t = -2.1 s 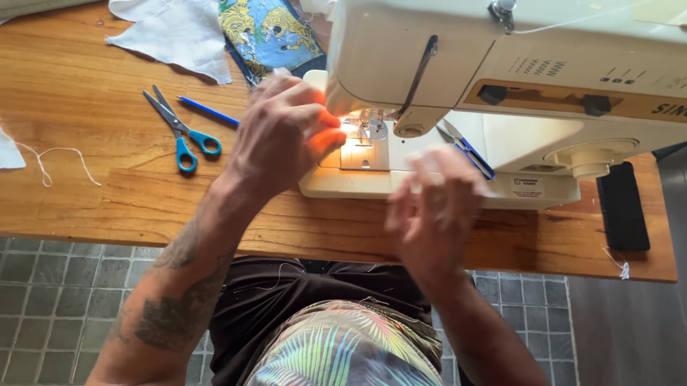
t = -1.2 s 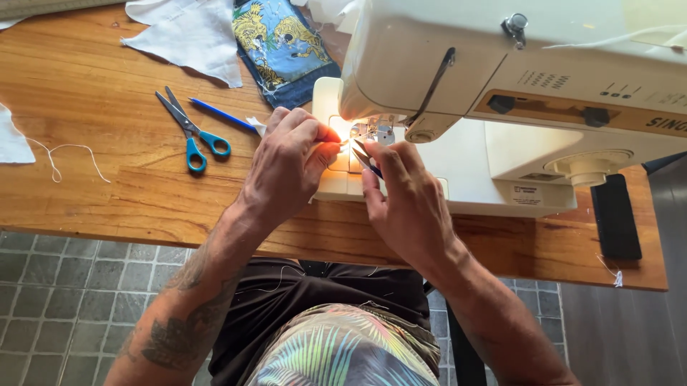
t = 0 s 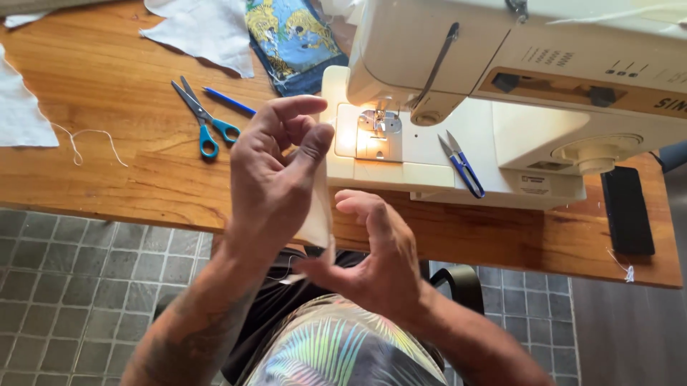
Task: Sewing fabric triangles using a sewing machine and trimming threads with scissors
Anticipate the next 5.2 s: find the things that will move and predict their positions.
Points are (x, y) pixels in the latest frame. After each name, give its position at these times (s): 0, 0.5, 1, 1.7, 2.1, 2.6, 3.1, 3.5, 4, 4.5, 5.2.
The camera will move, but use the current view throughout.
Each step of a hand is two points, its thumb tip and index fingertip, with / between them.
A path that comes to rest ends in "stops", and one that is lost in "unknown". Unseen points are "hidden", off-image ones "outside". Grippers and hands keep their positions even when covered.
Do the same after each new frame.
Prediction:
white fabric triangle: (317, 214) (334, 199) (372, 188) (348, 192) (344, 178) (351, 190) (343, 209) (361, 243) (380, 246) stops
blue thread snips: (462, 165) (462, 165) (462, 165) (462, 165) (462, 165) (462, 165) (403, 205) (410, 204) (408, 217) (400, 214) (400, 210)
left hand: (328, 127)/(323, 105) (344, 141)/(332, 103) (319, 185)/(306, 160) (366, 141)/(341, 112) (367, 149)/(332, 104) (357, 152)/(330, 133) (330, 190)/(327, 180) (367, 212)/(366, 211) (385, 219)/(380, 222) stops
right hand: (300, 267)/(344, 208) (368, 217)/(360, 211) (436, 172)/(460, 153) (376, 248)/(389, 218) (341, 205)/(362, 141) (440, 162)/(468, 140) (402, 224)/(403, 217) (422, 215)/(380, 204) (408, 233)/(384, 240) (406, 228)/(385, 242) (403, 223)/(384, 242)

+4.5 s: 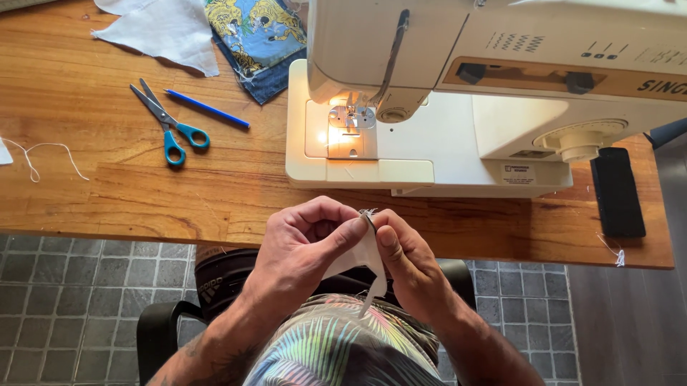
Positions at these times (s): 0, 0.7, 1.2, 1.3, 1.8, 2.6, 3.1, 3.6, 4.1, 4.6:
white fabric triangle: (359, 255) (362, 254) (361, 252) (361, 253) (358, 250) (357, 251) (341, 221) (330, 191) (339, 185) (331, 182)
blue thread snips: (370, 223) (373, 217) (372, 219) (368, 218) (367, 212) (365, 214) (435, 144) (451, 159) stops
left hand: (363, 225)/(360, 226) (366, 220)/(363, 223) (362, 220)/(361, 224) (362, 220)/(361, 222) (362, 214)/(360, 215) (361, 213)/(359, 216) (346, 172)/(339, 174) (345, 137)/(302, 94) (340, 146)/(334, 120) (347, 120)/(338, 112)
right hand: (384, 233)/(365, 247) (382, 227)/(365, 246) (385, 229)/(370, 246) (381, 229)/(366, 246) (381, 223)/(366, 243) (379, 225)/(367, 246) (420, 147)/(441, 131) (349, 173)/(350, 155) (357, 178)/(348, 152) (358, 177)/(351, 156)

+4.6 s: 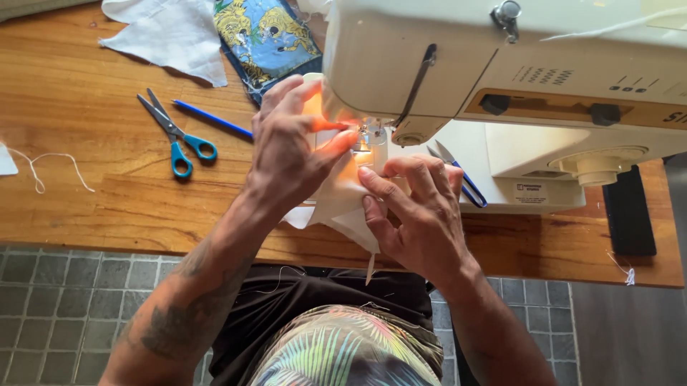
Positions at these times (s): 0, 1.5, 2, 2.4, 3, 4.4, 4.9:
white fabric triangle: (339, 199) (342, 206) (356, 212) (356, 210) (348, 192) (362, 190) (362, 193)
left hand: (357, 137)/(347, 127) (288, 124)/(286, 121) (328, 160)/(348, 136) (333, 143)/(340, 118) (346, 138)/(334, 132) (350, 158)/(351, 141) (352, 161)/(360, 152)
right hand: (368, 196)/(361, 175) (371, 194)/(363, 180) (376, 201)/(373, 183) (382, 200)/(377, 186) (381, 186)/(374, 176) (392, 190)/(385, 177) (393, 191)/(388, 179)

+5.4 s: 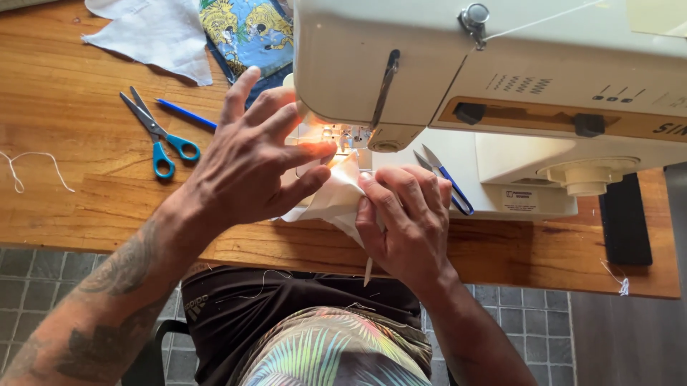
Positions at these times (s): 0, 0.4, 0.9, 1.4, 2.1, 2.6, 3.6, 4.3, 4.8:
white fabric triangle: (337, 196) (334, 197) (338, 191) (337, 193) (335, 194) (334, 195) (324, 187) (332, 197) (331, 198)
left hand: (329, 170)/(331, 153) (322, 162)/(315, 134) (325, 201)/(333, 160) (326, 183)/(335, 137) (315, 195)/(346, 159) (293, 148)/(298, 114) (335, 239)/(331, 149) (344, 251)/(344, 159) (342, 254)/(342, 162)
right hand: (369, 194)/(362, 181) (369, 195)/(361, 182) (368, 194)/(360, 182) (368, 194)/(360, 181) (367, 194)/(360, 180) (367, 193)/(359, 181) (342, 198)/(347, 171) (422, 105)/(418, 61) (382, 86)/(386, 65)

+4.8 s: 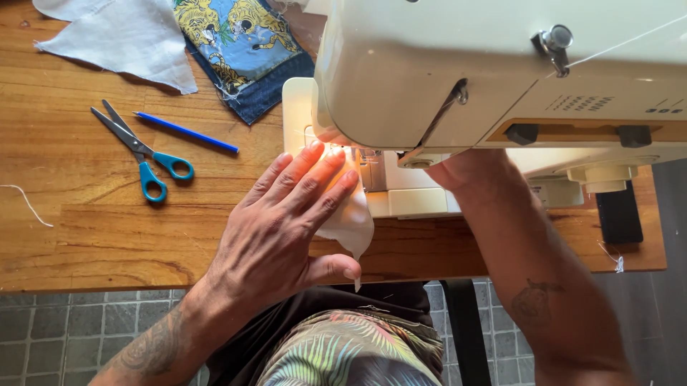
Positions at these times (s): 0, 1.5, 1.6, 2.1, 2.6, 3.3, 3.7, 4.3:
left hand: (366, 273)/(356, 174) (338, 229)/(328, 190) (358, 237)/(350, 181) (358, 243)/(353, 178) (344, 234)/(344, 178) (346, 239)/(344, 174) (348, 231)/(342, 167) (337, 192)/(341, 154)
right hand: (395, 92)/(397, 68) (352, 259)/(350, 280) (354, 260)/(355, 284) (363, 221)/(355, 178) (363, 201)/(357, 174) (361, 199)/(359, 171) (368, 199)/(358, 172) (376, 201)/(359, 173)

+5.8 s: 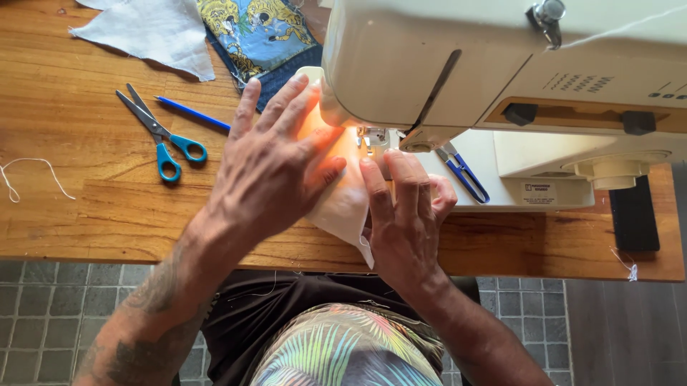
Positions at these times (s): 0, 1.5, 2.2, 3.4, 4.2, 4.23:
white fabric triangle: (341, 191) (333, 151) (328, 136) (316, 110) (311, 90) (311, 89)
left hand: (344, 165)/(341, 127) (350, 163)/(345, 107) (346, 147)/(339, 104) (339, 123)/(330, 87) (338, 116)/(333, 83) (340, 125)/(332, 93)
right hand: (375, 193)/(366, 164) (335, 208)/(365, 175) (337, 213)/(365, 182) (327, 216)/(364, 169) (331, 214)/(373, 160) (330, 215)/(373, 159)

